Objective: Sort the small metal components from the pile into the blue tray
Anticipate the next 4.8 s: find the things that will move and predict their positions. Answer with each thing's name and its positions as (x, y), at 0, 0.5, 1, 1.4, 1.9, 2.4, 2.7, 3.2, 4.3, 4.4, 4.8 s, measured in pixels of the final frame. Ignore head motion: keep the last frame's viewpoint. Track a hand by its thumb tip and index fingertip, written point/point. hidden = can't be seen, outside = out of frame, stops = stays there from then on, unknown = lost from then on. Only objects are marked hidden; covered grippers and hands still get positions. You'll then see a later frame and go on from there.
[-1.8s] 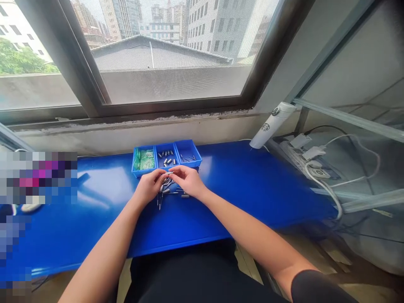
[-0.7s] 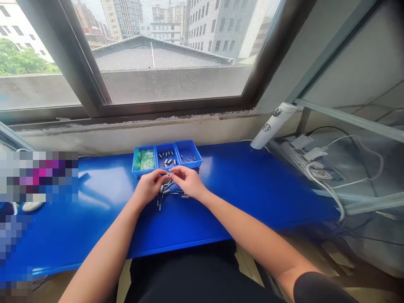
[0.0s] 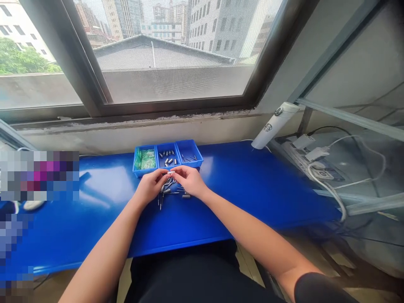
left hand: (169, 176)/(169, 174) (168, 176)/(168, 175) (168, 175)/(168, 176) (169, 177)/(169, 174) (170, 178)/(170, 172) (168, 176)/(170, 171) (166, 175)/(170, 173) (168, 176)/(169, 173) (163, 175)/(163, 166) stops
right hand: (170, 175)/(170, 173) (170, 175)/(169, 172) (169, 176)/(169, 173) (171, 173)/(169, 177) (171, 172)/(170, 180) (171, 174)/(169, 170) (171, 174)/(170, 171) (171, 173)/(170, 172) (177, 166)/(175, 165) (176, 173)/(174, 172) (180, 181)/(176, 176)

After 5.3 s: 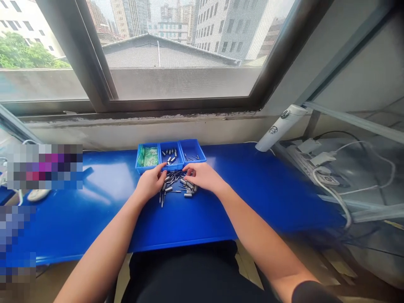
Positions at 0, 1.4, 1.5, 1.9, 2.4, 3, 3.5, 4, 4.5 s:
left hand: (166, 173)/(167, 164) (173, 179)/(174, 170) (173, 178)/(174, 172) (174, 178)/(173, 175) (173, 176)/(172, 172) stops
right hand: (186, 179)/(182, 174) (176, 174)/(178, 169) (175, 174)/(178, 171) (174, 174)/(176, 172) (174, 172)/(175, 171) stops

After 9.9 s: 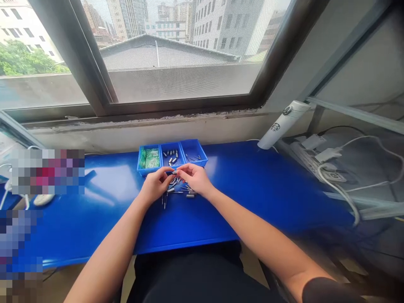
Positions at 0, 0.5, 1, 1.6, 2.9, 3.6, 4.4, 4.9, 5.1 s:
left hand: (174, 177)/(174, 173) (174, 177)/(174, 173) (170, 174)/(172, 176) (164, 172)/(166, 167) (165, 172)/(167, 167) (167, 173)/(168, 167) (176, 180)/(176, 174) (174, 176)/(173, 176) (173, 176)/(172, 176)
right hand: (176, 172)/(177, 172) (175, 173)/(176, 173) (175, 174)/(175, 173) (179, 174)/(175, 174) (186, 180)/(181, 178) (185, 182)/(177, 175) (176, 177)/(176, 171) stops

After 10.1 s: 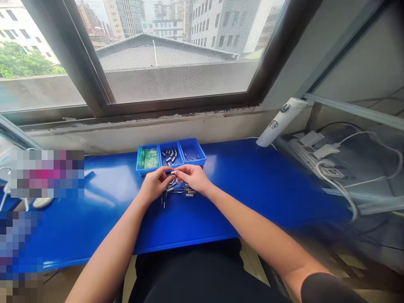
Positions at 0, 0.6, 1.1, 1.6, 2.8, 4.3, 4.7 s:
left hand: (174, 177)/(173, 172) (174, 177)/(174, 172) (173, 176)/(173, 172) (173, 176)/(172, 174) (172, 175)/(172, 176) (171, 175)/(173, 175) (165, 171)/(167, 167)

